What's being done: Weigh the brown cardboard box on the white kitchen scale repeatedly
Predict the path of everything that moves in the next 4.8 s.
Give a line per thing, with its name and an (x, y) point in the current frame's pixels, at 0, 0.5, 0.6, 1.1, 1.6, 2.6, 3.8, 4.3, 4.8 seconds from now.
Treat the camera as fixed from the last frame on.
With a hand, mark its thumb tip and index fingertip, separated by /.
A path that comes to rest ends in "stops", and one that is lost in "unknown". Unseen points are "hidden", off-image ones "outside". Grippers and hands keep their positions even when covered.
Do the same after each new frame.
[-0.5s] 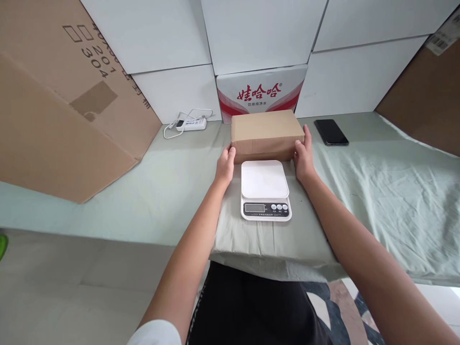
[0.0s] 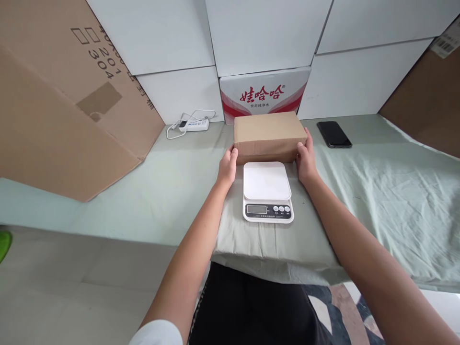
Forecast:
small brown cardboard box: (269, 137) (270, 138) (270, 137) (278, 142) (278, 163) (276, 108) (265, 140) stops
left hand: (235, 145)/(238, 143) (236, 145)/(240, 144) (237, 145)/(240, 143) (233, 166)/(234, 148) (230, 186)/(234, 174) (223, 132)/(233, 126) (212, 139)/(214, 137) (234, 145)/(238, 140) (234, 145)/(239, 143)

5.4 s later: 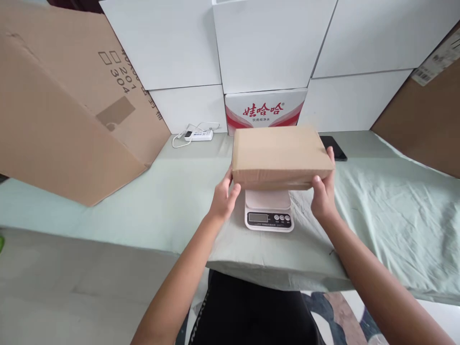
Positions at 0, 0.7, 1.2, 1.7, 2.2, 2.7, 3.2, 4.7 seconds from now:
small brown cardboard box: (280, 158) (278, 171) (278, 171) (278, 171) (278, 171) (278, 171) (278, 171) (281, 124)
left hand: (240, 181)/(241, 162) (226, 196)/(228, 171) (199, 189)/(205, 167) (199, 190)/(207, 167) (201, 189)/(207, 167) (202, 191)/(208, 166) (201, 191)/(209, 166) (221, 148)/(237, 137)
right hand: (311, 175)/(325, 145) (326, 185)/(331, 161) (367, 179)/(367, 159) (354, 178)/(345, 158) (353, 177)/(340, 157) (351, 178)/(336, 158) (348, 180)/(334, 159) (314, 149)/(329, 115)

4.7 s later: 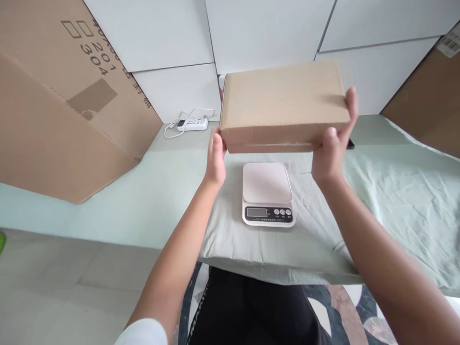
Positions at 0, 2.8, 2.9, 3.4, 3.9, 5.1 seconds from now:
small brown cardboard box: (283, 108) (275, 138) (275, 132) (285, 160) (289, 158) (272, 138)
left hand: (213, 138)/(232, 125) (233, 137)/(239, 128) (231, 139)/(232, 125) (227, 192)/(237, 170) (222, 185)/(234, 167) (229, 141)/(238, 142)
right hand: (323, 136)/(341, 94) (284, 133)/(281, 124) (285, 140)/(287, 125) (320, 193)/(335, 151) (327, 190)/(332, 152) (295, 147)/(303, 124)

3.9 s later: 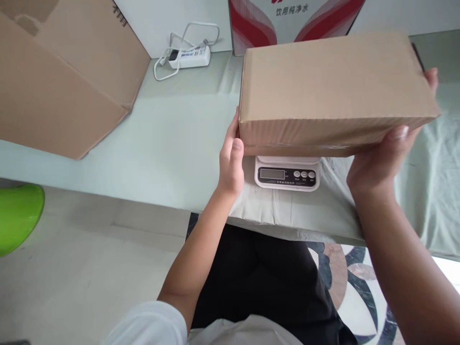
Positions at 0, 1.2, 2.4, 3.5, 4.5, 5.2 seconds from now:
small brown cardboard box: (332, 98) (306, 68) (305, 70) (308, 66) (325, 104) (320, 104)
left hand: (233, 135)/(249, 113) (242, 73)/(254, 79) (247, 75)/(253, 82) (246, 73)/(256, 89) (246, 132)/(245, 128) (236, 137)/(231, 118)
right hand: (392, 144)/(431, 74) (345, 80)/(364, 38) (337, 80)/(362, 41) (331, 83)/(365, 40) (351, 143)/(418, 77) (365, 143)/(428, 77)

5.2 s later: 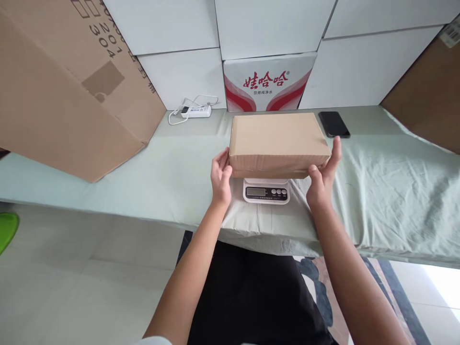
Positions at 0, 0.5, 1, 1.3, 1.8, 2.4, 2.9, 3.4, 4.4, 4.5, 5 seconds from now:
small brown cardboard box: (277, 146) (275, 143) (267, 115) (270, 122) (268, 125) (268, 125) (268, 126) (274, 116) (273, 146) stops
left hand: (229, 164)/(225, 152) (227, 159)/(230, 148) (225, 124)/(230, 128) (231, 124)/(234, 133) (231, 127)/(234, 135) (231, 129)/(234, 128) (233, 129)/(237, 129) (230, 131)/(236, 125) (194, 163)/(206, 146) (185, 167)/(199, 150) (199, 174)/(212, 159)
right hand: (306, 168)/(330, 134) (311, 163)/(325, 132) (294, 128)/(302, 102) (296, 128)/(300, 106) (291, 134)/(301, 114) (293, 132)/(302, 117) (291, 132)/(292, 120) (299, 133)/(317, 104) (344, 169)/(355, 141) (355, 177)/(364, 150) (336, 184)/(333, 162)

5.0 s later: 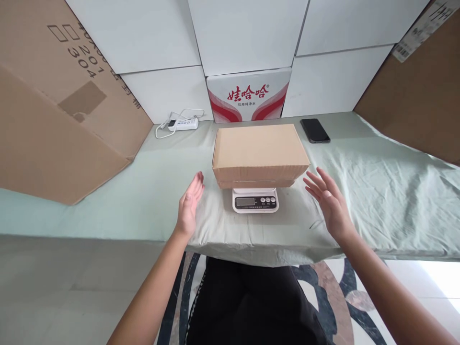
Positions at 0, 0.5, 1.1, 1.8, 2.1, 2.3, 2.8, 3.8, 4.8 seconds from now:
small brown cardboard box: (259, 155) (259, 122) (255, 134) (255, 134) (258, 125) (259, 147) (260, 153) (259, 123) (253, 136)
left hand: (185, 189)/(200, 172) (209, 148)/(220, 137) (219, 144)/(221, 141) (221, 141)/(229, 138) (218, 149)/(223, 135) (213, 173)/(221, 155) (212, 181)/(220, 163) (212, 145)/(221, 136) (188, 139)/(198, 136)
right hand: (320, 189)/(316, 168) (288, 145)/(303, 113) (299, 135)/(304, 127) (280, 142)/(285, 124) (287, 150)/(300, 120) (289, 173)/(305, 140) (293, 172)/(299, 149) (290, 137)/(297, 111) (300, 137)/(315, 118)

